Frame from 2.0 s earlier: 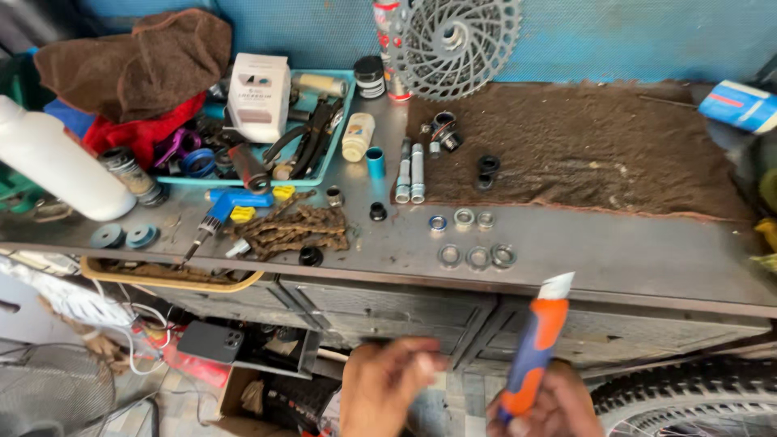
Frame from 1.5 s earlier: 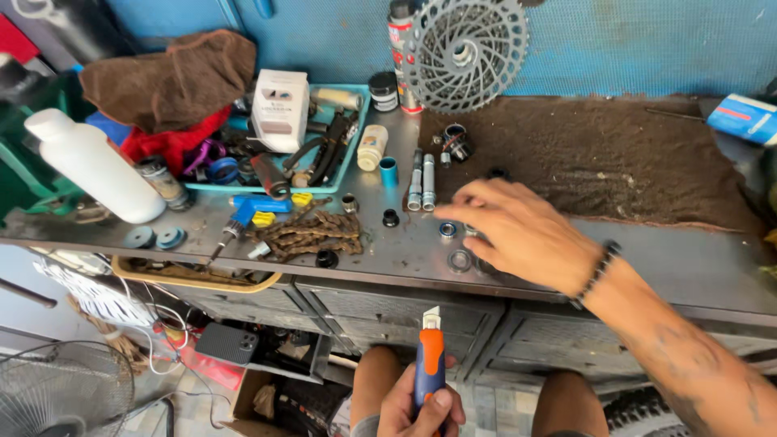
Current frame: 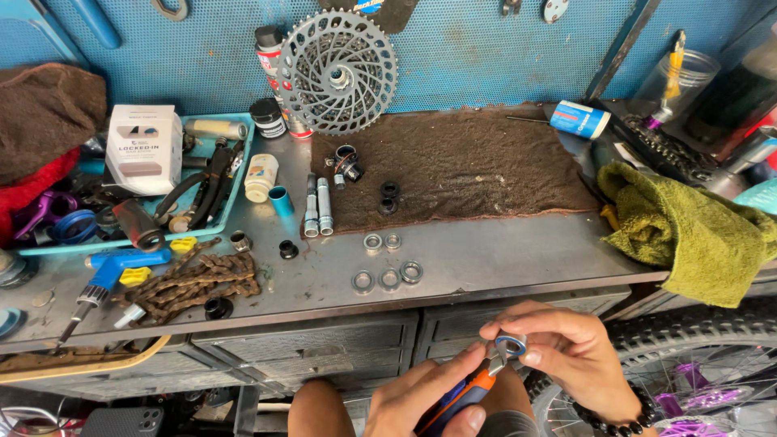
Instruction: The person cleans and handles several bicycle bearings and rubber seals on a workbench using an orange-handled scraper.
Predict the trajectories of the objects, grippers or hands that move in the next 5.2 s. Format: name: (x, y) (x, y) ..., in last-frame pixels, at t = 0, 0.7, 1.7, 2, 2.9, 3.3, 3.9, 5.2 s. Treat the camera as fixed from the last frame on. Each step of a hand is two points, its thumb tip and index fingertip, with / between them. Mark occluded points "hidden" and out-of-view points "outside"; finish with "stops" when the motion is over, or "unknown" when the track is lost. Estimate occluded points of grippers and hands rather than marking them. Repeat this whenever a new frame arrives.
orange and blue utility knife: (465, 393) (472, 394) (473, 406) (470, 408) (465, 414) (466, 406) (465, 414) (400, 400)
steel bearing with blue seals: (510, 347) (513, 356) (516, 365) (516, 367) (508, 377) (512, 378) (508, 378) (434, 241)
left hand: (479, 409)/(475, 348) (478, 411)/(478, 354) (480, 424)/(477, 365) (480, 430)/(475, 366) (477, 430)/(473, 372) (478, 422)/(480, 380) (477, 434)/(476, 388) (414, 400)/(388, 377)
right hand: (526, 353)/(507, 327) (522, 371)/(515, 338) (525, 376)/(515, 344) (528, 378)/(515, 345) (515, 394)/(511, 361) (514, 401)/(520, 365) (514, 400)/(517, 362) (433, 254)/(423, 210)

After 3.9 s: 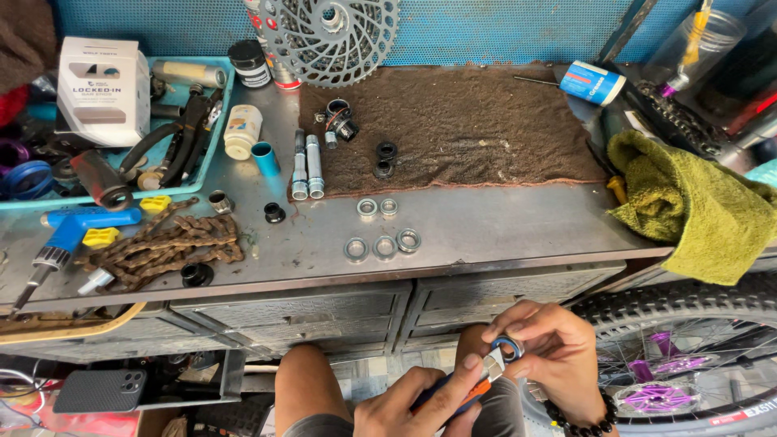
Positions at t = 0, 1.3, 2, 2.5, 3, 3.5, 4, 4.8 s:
orange and blue utility knife: (461, 387) (393, 371) (394, 359) (401, 362) (416, 365) (422, 373) (412, 370) (374, 365)
steel bearing with blue seals: (506, 350) (435, 205) (423, 207) stops
blue rubber seal ring: hidden (401, 336) (408, 316) (415, 324) (423, 327) (434, 340) (440, 281) (447, 208)
left hand: (472, 406)/(476, 362) (406, 371)/(381, 349) (406, 363)/(392, 323) (414, 368)/(400, 329) (424, 376)/(414, 337) (432, 383)/(425, 345) (419, 384)/(415, 344) (390, 372)/(364, 330)
right hand: (512, 373)/(517, 334) (433, 219)/(424, 170) (424, 334)/(396, 311) (429, 342)/(402, 316) (445, 348)/(423, 323) (451, 357)/(422, 334) (474, 284)/(455, 256) (438, 224)/(420, 192)

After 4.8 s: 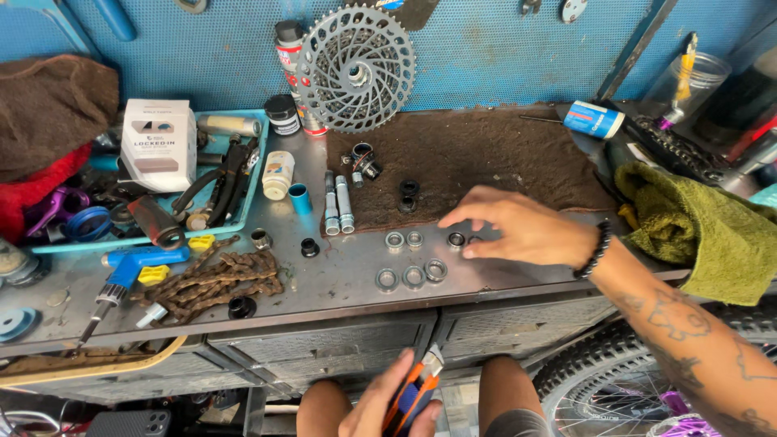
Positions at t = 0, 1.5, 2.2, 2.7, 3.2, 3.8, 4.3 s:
orange and blue utility knife: (414, 391) (403, 368) (463, 383) (464, 388) (454, 394) (457, 363) (453, 381)
steel bearing with blue seals: (456, 240) (435, 279) (504, 328) (503, 332) (502, 340) (484, 336) (484, 342)
left hand: (429, 398)/(403, 357) (422, 381)/(397, 340) (482, 400)/(463, 344) (482, 402)/(463, 348) (474, 411)/(463, 356) (455, 373)/(443, 348) (465, 399)/(448, 352)
right hand: (467, 256)/(449, 227) (439, 296)/(438, 284) (525, 328)/(497, 309) (523, 334)/(496, 314) (517, 348)/(501, 324) (498, 343)/(487, 322) (498, 353)/(483, 326)

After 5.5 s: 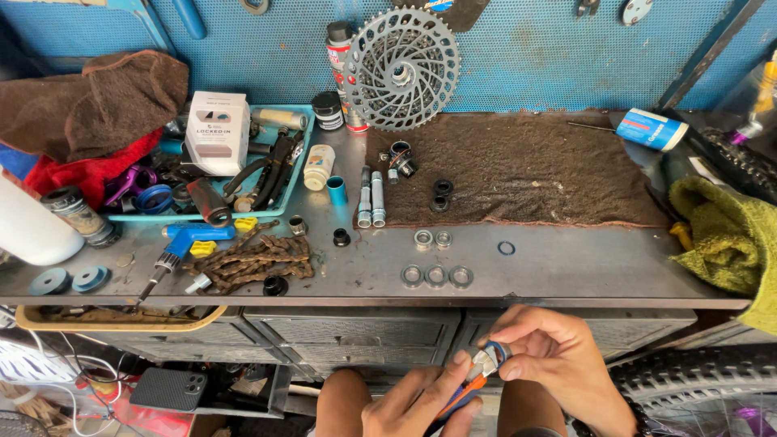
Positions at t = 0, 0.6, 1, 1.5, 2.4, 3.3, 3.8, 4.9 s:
orange and blue utility knife: (464, 388) (463, 397) (464, 398) (462, 397) (438, 389) (458, 397) (436, 397) (414, 398)
steel bearing with blue seals: (495, 353) (494, 355) (497, 357) (496, 360) (507, 363) (541, 359) hidden hidden
blue rubber seal ring: hidden hidden hidden hidden (465, 359) (495, 374) (518, 250) hidden
left hand: (473, 402)/(465, 355) (479, 408)/(464, 364) (478, 408)/(463, 362) (480, 411)/(465, 363) (466, 399)/(442, 357) (477, 408)/(469, 374) (449, 406)/(436, 372) (434, 402)/(409, 369)
right hand: (505, 368)/(499, 339) (502, 371)/(497, 341) (505, 373)/(500, 342) (506, 376)/(497, 346) (526, 360)/(503, 349) (502, 376)/(493, 369) (528, 260)/(528, 232) (442, 249)/(444, 231)

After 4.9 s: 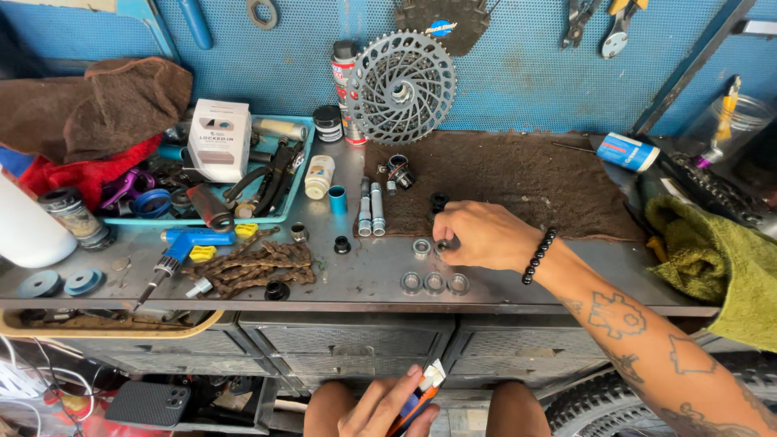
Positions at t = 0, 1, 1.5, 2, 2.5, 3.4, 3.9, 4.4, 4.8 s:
orange and blue utility knife: (416, 398) (518, 376) (527, 384) (533, 389) (523, 394) (528, 394) (503, 396) (480, 389) (471, 390)
steel bearing with dark seals: (444, 246) (570, 340) (577, 358) (570, 363) (567, 362) (556, 369) (558, 371) (551, 362) (546, 356)
dark rubber seal ring: hidden hidden hidden hidden hidden hidden (532, 372) (508, 359) (500, 360)
left hand: (435, 402)/(413, 369) (532, 390)/(528, 335) (532, 402)/(538, 355) (542, 403)/(544, 353) (537, 411)/(532, 360) (536, 407)/(537, 359) (525, 409)/(513, 363) (506, 402)/(495, 358) (491, 400)/(485, 356)
right hand: (444, 255)/(445, 239) (583, 351)/(564, 325) (584, 373)/(570, 344) (568, 382)/(572, 351) (568, 381)/(570, 351) (564, 385)/(555, 356) (570, 379)/(550, 357) (532, 366)/(501, 355) (507, 368)/(496, 370)

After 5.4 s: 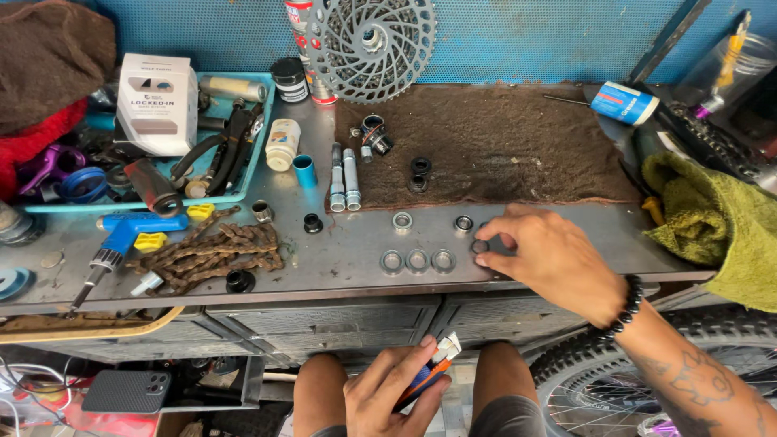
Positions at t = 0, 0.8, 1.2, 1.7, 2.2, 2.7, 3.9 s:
orange and blue utility knife: (425, 371) (432, 373) (473, 386) (481, 378) (482, 387) (484, 394) (489, 383)
steel bearing with dark seals: (549, 313) (562, 283) (537, 330) (513, 345) (526, 352) (530, 360) (528, 353)
left hand: (446, 381)/(432, 340) (456, 385)/(438, 338) (495, 403)/(480, 350) (498, 398)/(487, 343) (500, 406)/(492, 348) (497, 412)/(493, 357) (501, 401)/(496, 352)
right hand: (480, 261)/(484, 239) (561, 311)/(536, 285) (547, 343)/(528, 311) (531, 360)/(512, 327) (543, 366)/(523, 334) (543, 374)/(522, 342) (535, 369)/(529, 338)

